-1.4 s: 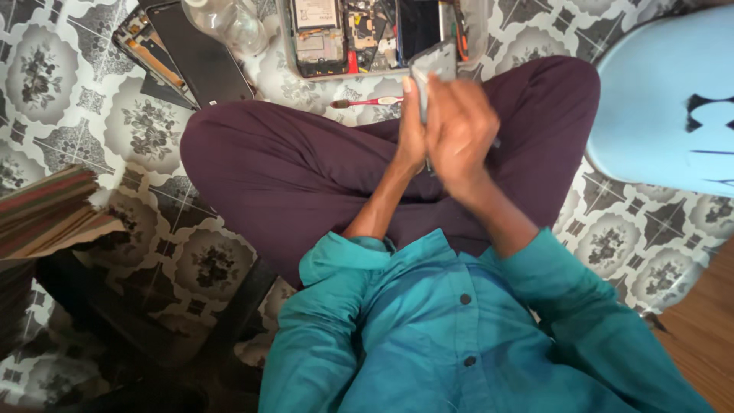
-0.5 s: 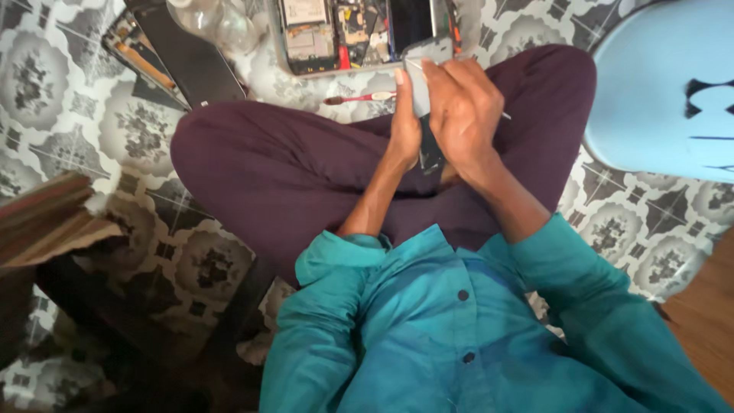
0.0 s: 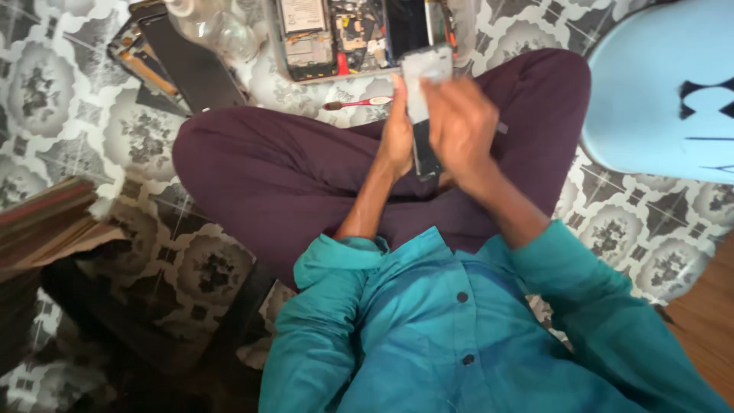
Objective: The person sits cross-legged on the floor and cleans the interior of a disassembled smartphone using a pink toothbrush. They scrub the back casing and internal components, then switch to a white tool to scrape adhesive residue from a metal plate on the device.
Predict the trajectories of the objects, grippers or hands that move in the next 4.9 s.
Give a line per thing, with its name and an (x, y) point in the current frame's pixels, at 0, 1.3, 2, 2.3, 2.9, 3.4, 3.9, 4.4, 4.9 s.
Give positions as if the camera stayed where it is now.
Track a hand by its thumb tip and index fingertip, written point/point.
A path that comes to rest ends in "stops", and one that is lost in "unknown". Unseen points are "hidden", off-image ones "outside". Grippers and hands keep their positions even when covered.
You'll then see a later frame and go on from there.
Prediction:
phone screen panel with gray and black metal back: (430, 110) (407, 93) (396, 92) (408, 93) (409, 91) (413, 94) (416, 97) (409, 95) (417, 100)
thin white scraping tool: (462, 106) (446, 140) (454, 172) (445, 135) (442, 135) (446, 74) (456, 72) (467, 84) (470, 82)
left hand: (393, 81)/(440, 73) (358, 72)/(420, 64) (347, 71)/(412, 61) (359, 74)/(424, 67) (363, 76)/(427, 71) (374, 84)/(397, 58) (377, 82)/(406, 57) (371, 80)/(420, 67) (375, 82)/(407, 60)
right hand: (432, 101)/(424, 78) (422, 144)/(408, 118) (428, 177)/(415, 155) (413, 133)/(405, 111) (413, 129)/(404, 108) (414, 61)/(407, 47) (424, 54)/(420, 52) (434, 73)/(428, 57) (438, 76)/(435, 51)

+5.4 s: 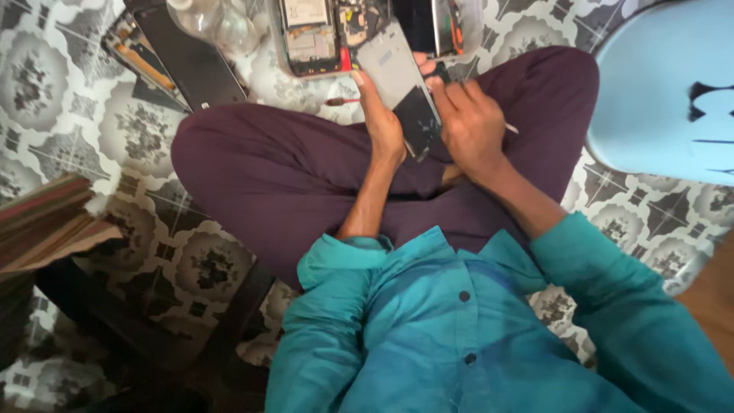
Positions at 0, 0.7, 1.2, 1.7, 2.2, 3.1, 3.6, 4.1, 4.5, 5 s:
phone screen panel with gray and black metal back: (403, 89) (381, 84) (379, 86) (382, 83) (385, 82) (378, 83) (379, 85) (377, 86) (377, 86) (383, 90)
thin white scraping tool: (471, 106) (477, 142) (480, 138) (468, 153) (470, 157) (461, 164) (463, 157) (463, 154) (477, 134) (469, 124)
left hand: (353, 76)/(408, 56) (330, 76)/(389, 47) (327, 81)/(381, 47) (330, 77)/(392, 48) (333, 78)/(389, 44) (325, 81)/(379, 44) (326, 82)/(374, 43) (324, 84)/(376, 47) (324, 83)/(373, 45) (331, 82)/(392, 54)
right hand: (442, 104)/(434, 77) (448, 141)/(441, 116) (453, 135)/(447, 113) (443, 151)/(433, 130) (444, 154)/(434, 134) (436, 161)/(425, 142) (438, 147)/(429, 140) (436, 145)/(428, 140) (451, 123)/(445, 109) (443, 117)/(434, 96)

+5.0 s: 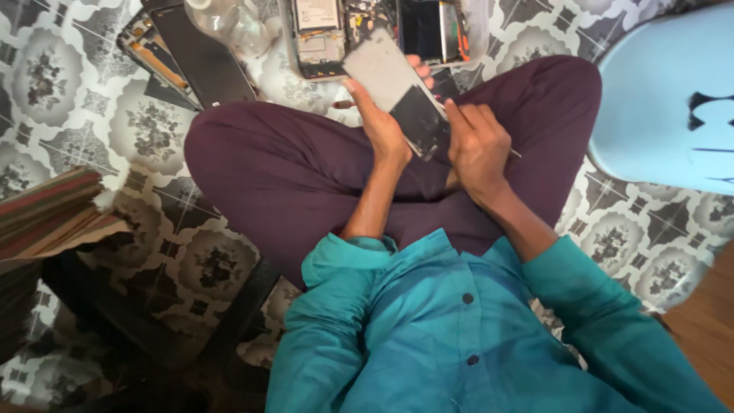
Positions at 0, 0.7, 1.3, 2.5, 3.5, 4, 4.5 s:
phone screen panel with gray and black metal back: (397, 93) (422, 101) (398, 92) (351, 75) (409, 93) (396, 82) (412, 107)
thin white scraping tool: (479, 128) (471, 71) (476, 63) hidden hidden hidden hidden
pink and white toothbrush: (347, 104) (347, 104) (347, 104) hidden (347, 36) (334, 21) (381, 53)
clear plastic bottle: (229, 22) (229, 22) (229, 22) (229, 22) (229, 22) (307, 10) outside
left hand: (347, 83)/(407, 59) (376, 80)/(401, 57) (346, 73)/(408, 57) (333, 62)/(273, 37) (393, 53)/(395, 47) (399, 55)/(405, 63) (414, 70)/(418, 74)
right hand: (455, 121)/(447, 100) (444, 69)/(437, 37) (460, 49)/(451, 30) (426, 100)/(417, 89) outside/(378, 2) (228, 48)/(256, 42) outside

